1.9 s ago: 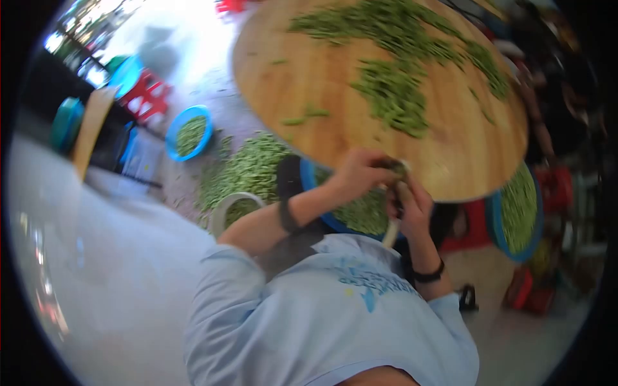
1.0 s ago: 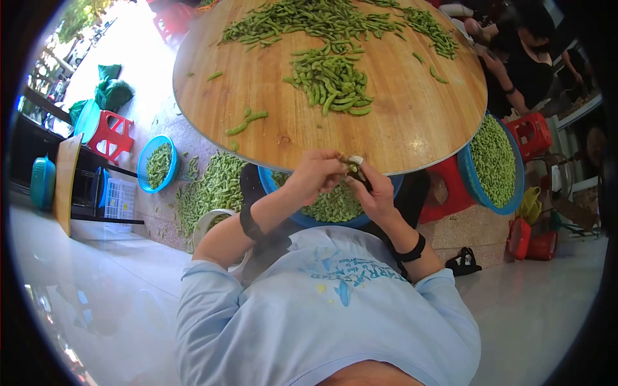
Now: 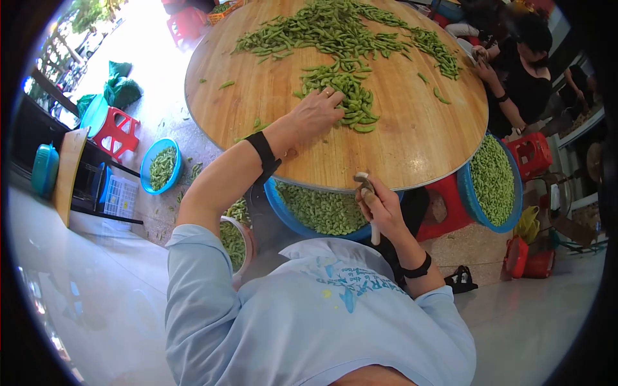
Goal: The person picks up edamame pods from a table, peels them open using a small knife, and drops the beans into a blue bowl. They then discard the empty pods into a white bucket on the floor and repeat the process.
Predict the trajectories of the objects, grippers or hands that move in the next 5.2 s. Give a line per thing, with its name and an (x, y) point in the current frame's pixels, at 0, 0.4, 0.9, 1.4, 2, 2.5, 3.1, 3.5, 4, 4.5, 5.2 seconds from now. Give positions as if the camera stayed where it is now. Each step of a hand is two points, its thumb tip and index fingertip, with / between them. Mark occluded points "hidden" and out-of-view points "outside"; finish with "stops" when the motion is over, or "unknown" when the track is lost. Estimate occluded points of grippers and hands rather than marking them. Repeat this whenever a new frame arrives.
small knife with pale handle: (372, 209) (369, 204) (365, 208) (367, 212) (372, 198) (360, 211) (354, 212) (368, 202) (383, 191) stops
green edamame pod: hidden (361, 159) (357, 165) (356, 167) (357, 178) (349, 203) (336, 205) hidden hidden hidden hidden
left hand: (329, 120)/(338, 114) (353, 165)/(357, 162) (345, 169)/(348, 162) (348, 172)/(352, 161) (346, 189)/(348, 183) (341, 205)/(342, 209) (335, 217)/(338, 207) (276, 198)/(284, 195) (286, 193)/(294, 182) (221, 195)/(216, 193) (304, 112)/(309, 108)
right hand: (362, 194)/(357, 180) (370, 173)/(359, 159) (366, 176)/(355, 165) (368, 174)/(360, 171) (359, 185)/(361, 169) (356, 208)/(356, 198) (349, 212)/(349, 199) (353, 204)/(356, 196) (380, 160)/(376, 159) stops

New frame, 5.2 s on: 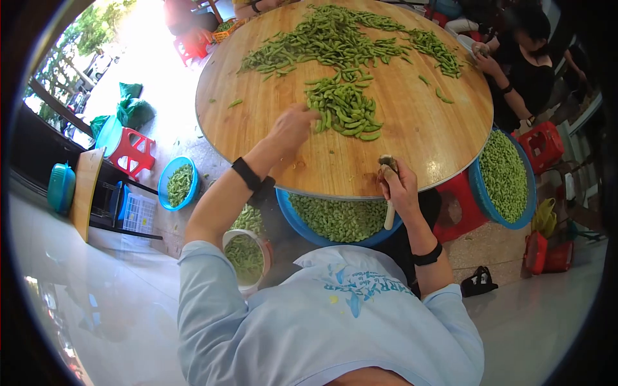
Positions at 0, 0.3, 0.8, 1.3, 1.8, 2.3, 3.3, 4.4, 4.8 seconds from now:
small knife with pale handle: (391, 196) (390, 195) (371, 208) (368, 213) (370, 223) (366, 223) (359, 215) (369, 212) (366, 214)
left hand: (308, 125)/(313, 120) (317, 123)/(321, 116) (348, 176)/(352, 178) (345, 178)/(345, 176) (347, 180)/(348, 185) (348, 184)/(350, 183) (281, 193)/(287, 188) (351, 172)/(352, 170) (348, 176)/(348, 175)
right hand: (386, 166)/(380, 165) (386, 168)/(379, 161) (365, 179)/(354, 164) (364, 183)/(352, 171) (367, 186)/(356, 176) (364, 186)/(354, 184) (352, 217)/(353, 205) (365, 182)/(352, 173) (363, 186)/(353, 171)

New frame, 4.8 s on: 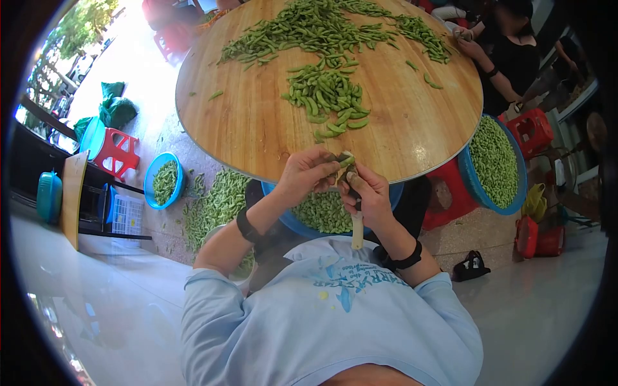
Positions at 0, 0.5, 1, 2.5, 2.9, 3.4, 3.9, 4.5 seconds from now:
small knife with pale handle: (356, 206) (362, 208) (363, 201) (356, 202) (357, 203) (354, 188) (355, 193) (371, 188)
green edamame pod: (345, 164) (348, 161) (345, 172) (342, 182) (342, 183) (341, 181) (342, 188) (346, 193)
left hand: (335, 166)/(336, 165) (336, 162)/(340, 165) (333, 169)/(336, 175) (337, 193)/(334, 185) (334, 180)/(337, 185) (335, 184)/(337, 187) (335, 189)/(342, 189) (343, 200)/(344, 188)
right hand: (352, 176)/(341, 160) (356, 174)/(344, 167) (353, 175)/(346, 171) (343, 188)/(340, 179) (349, 189)/(343, 179) (345, 190)/(344, 176) (349, 194)/(349, 182) (363, 188)/(365, 179)

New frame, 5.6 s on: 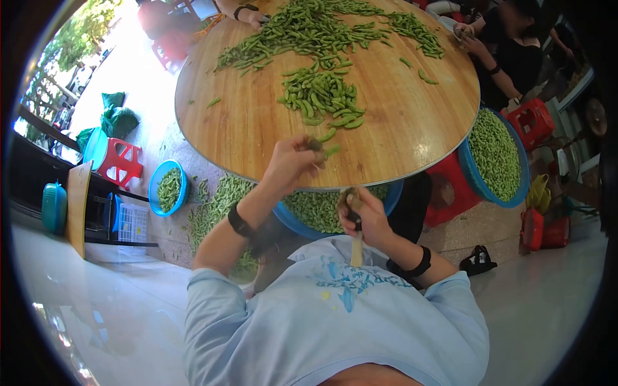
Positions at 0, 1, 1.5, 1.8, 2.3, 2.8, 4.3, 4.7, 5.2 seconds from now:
small knife with pale handle: (356, 228) (363, 217) (364, 218) (358, 226) (362, 200) (359, 188) (369, 202) (368, 210) (367, 214)
green edamame pod: (329, 152) (347, 173) (345, 182) (340, 179) (348, 180) (343, 189) hidden hidden hidden
green edamame pod: (327, 136) (327, 136) (327, 136) (327, 136) (327, 136) (327, 136) (340, 144) (348, 164) (347, 171)
left hand: (321, 156)/(322, 149) (336, 178)/(339, 173) (333, 178)/(340, 178) (328, 190)/(325, 180) (335, 194)/(337, 183) (335, 197)/(339, 189) (329, 152)/(329, 145) (337, 175)/(343, 165) (334, 175)/(339, 165)
right hand: (350, 197)/(343, 200) (355, 187)/(343, 168) (352, 194)/(339, 187) (351, 188)/(339, 177) (351, 185)/(349, 172) (353, 187)/(351, 177) (362, 172)/(350, 163) (361, 177)/(346, 168) (359, 181)/(345, 170)

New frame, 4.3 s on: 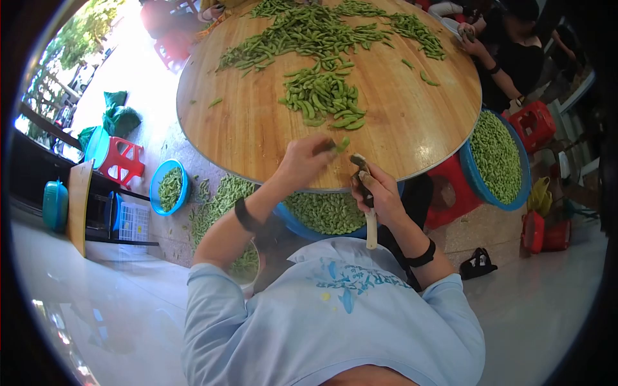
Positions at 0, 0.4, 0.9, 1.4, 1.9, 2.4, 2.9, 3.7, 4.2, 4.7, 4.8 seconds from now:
small knife with pale handle: (369, 204) (368, 212) (367, 215) (364, 217) (365, 188) (355, 199) (355, 193) (358, 210) (359, 210) (364, 185) (355, 193)
green edamame pod: (341, 146) (348, 165) (348, 172) (347, 168) (348, 175) (340, 196) (298, 182) (234, 162) stops
small green edamame pod: hidden (310, 143) (310, 143) (310, 143) (310, 143) (310, 143) (310, 143) (339, 173) (339, 179) (318, 177) (306, 174)
left hand: (330, 153)/(329, 146) (338, 176)/(343, 167) (334, 177)/(339, 167) (337, 180)/(339, 170) (337, 188)/(338, 182) (334, 204)/(338, 201) (310, 196)/(313, 189) (335, 176)/(337, 179) (332, 175)/(336, 175) (312, 177)/(316, 172) (281, 166)/(285, 157)
right hand: (363, 174)/(351, 165) (362, 179)/(346, 169) (359, 182)/(346, 172) (359, 177)/(349, 180) (351, 181)/(353, 165) (349, 200)/(350, 189) (348, 194)/(349, 185) (350, 181)/(337, 174) (350, 190)/(338, 173) (351, 186)/(350, 173) (347, 193)/(346, 180)

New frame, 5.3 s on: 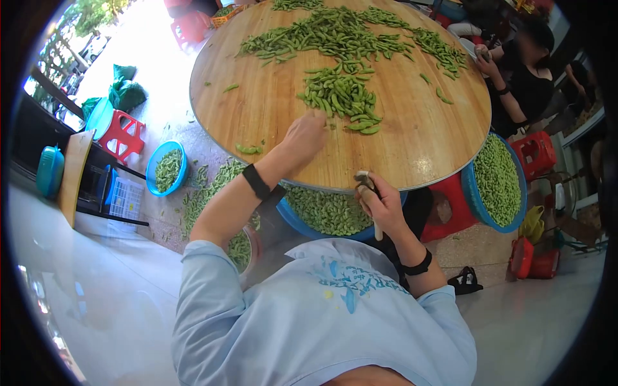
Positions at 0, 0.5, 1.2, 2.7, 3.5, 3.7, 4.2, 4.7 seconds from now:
green edamame pod: hidden (350, 168) (351, 170) (284, 149) stops
green edamame pod: hidden hidden hidden (365, 153) (360, 167) (362, 175) (359, 184) (356, 180)
left hand: (326, 129)/(322, 123) (342, 172)/(347, 172) (342, 172)/(346, 171) (359, 158)/(359, 154) (349, 168)/(352, 164) (351, 171)/(356, 170) (348, 178)/(349, 180) (347, 179)/(349, 176)
right hand: (362, 191)/(358, 176) (358, 181)/(346, 164) (358, 188)/(351, 167) (381, 169)/(371, 160) (368, 177)/(356, 164) (372, 183)/(359, 171) (368, 182)/(360, 179) (356, 185)/(354, 182)

